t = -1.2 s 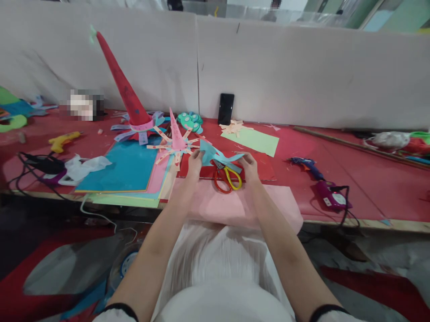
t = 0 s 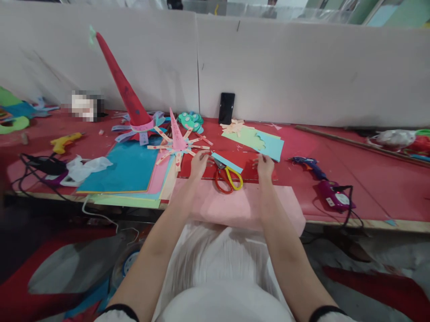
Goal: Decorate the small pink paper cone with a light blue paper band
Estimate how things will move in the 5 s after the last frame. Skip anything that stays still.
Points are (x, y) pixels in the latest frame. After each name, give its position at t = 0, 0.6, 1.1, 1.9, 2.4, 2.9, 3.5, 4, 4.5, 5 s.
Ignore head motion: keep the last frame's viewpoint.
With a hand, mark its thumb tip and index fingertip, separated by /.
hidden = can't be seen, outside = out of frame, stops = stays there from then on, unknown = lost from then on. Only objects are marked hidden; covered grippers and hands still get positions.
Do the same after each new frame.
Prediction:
light blue paper strip: (227, 163) (226, 161) (226, 161) (219, 143) (224, 145) (218, 151) (216, 152) (222, 153) stops
left hand: (207, 155)/(209, 152) (218, 165)/(223, 163) (222, 166)/(224, 164) (217, 157)/(222, 149) (220, 153)/(220, 151) unknown
right hand: (258, 153)/(256, 156) (236, 160)/(235, 161) (234, 161)/(232, 162) (237, 156)/(234, 160) (229, 160)/(228, 165) (226, 164)/(225, 168) (230, 159)/(232, 164) (237, 155)/(236, 158) (242, 154)/(242, 154) (242, 153)/(241, 149)

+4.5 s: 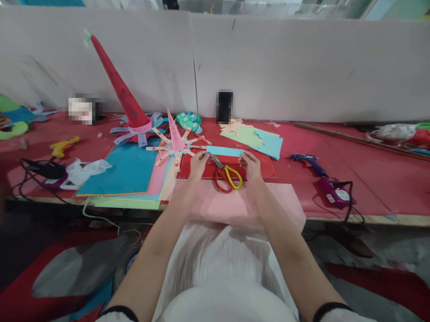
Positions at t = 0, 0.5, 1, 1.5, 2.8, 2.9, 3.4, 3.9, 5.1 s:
light blue paper strip: (224, 151) (222, 151) (223, 160) (230, 155) (222, 143) (222, 143) (219, 152) (221, 155) (225, 151)
left hand: (210, 153)/(210, 153) (213, 151)/(215, 158) (222, 159)/(225, 157) (220, 158)/(222, 155) (215, 153)/(214, 152) (213, 153)/(213, 152) (217, 153)/(214, 155) (217, 153)/(217, 150) (224, 154)/(221, 154)
right hand: (241, 153)/(242, 153) (242, 152)/(240, 148) (233, 155)/(232, 162) (232, 157)/(232, 160) (232, 161)/(228, 160) (233, 161)/(227, 161) (226, 161)/(230, 167) (221, 165)/(227, 171) (228, 155)/(225, 166)

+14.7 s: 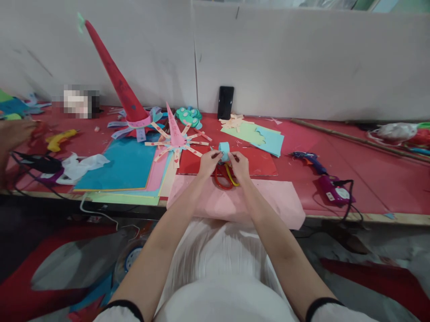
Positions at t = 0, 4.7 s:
light blue paper strip: (224, 150) (222, 141)
scissors with red and yellow handles: (225, 173) (241, 166)
left hand: (222, 154)/(223, 155) (219, 140)/(219, 143)
right hand: (229, 152)/(226, 156) (233, 161)/(237, 162)

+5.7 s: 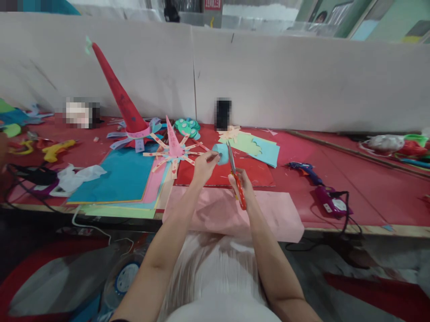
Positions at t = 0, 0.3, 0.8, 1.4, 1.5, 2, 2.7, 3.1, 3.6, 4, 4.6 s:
light blue paper strip: (221, 153) (217, 153) (220, 157) (221, 161) (224, 162) (217, 163) (209, 167) (207, 169) (205, 166) (213, 161) (223, 165)
scissors with red and yellow handles: (241, 173) (242, 172) (246, 172) (253, 177) stops
left hand: (219, 156)/(220, 157) (213, 154)/(213, 155) (215, 158)/(216, 159) (219, 163)/(220, 165) (221, 164)/(221, 166) (211, 155)/(218, 164) (195, 151)/(213, 154) (192, 150)/(209, 155) (191, 149)/(207, 153) (203, 153)/(208, 157) (220, 165)/(222, 160)

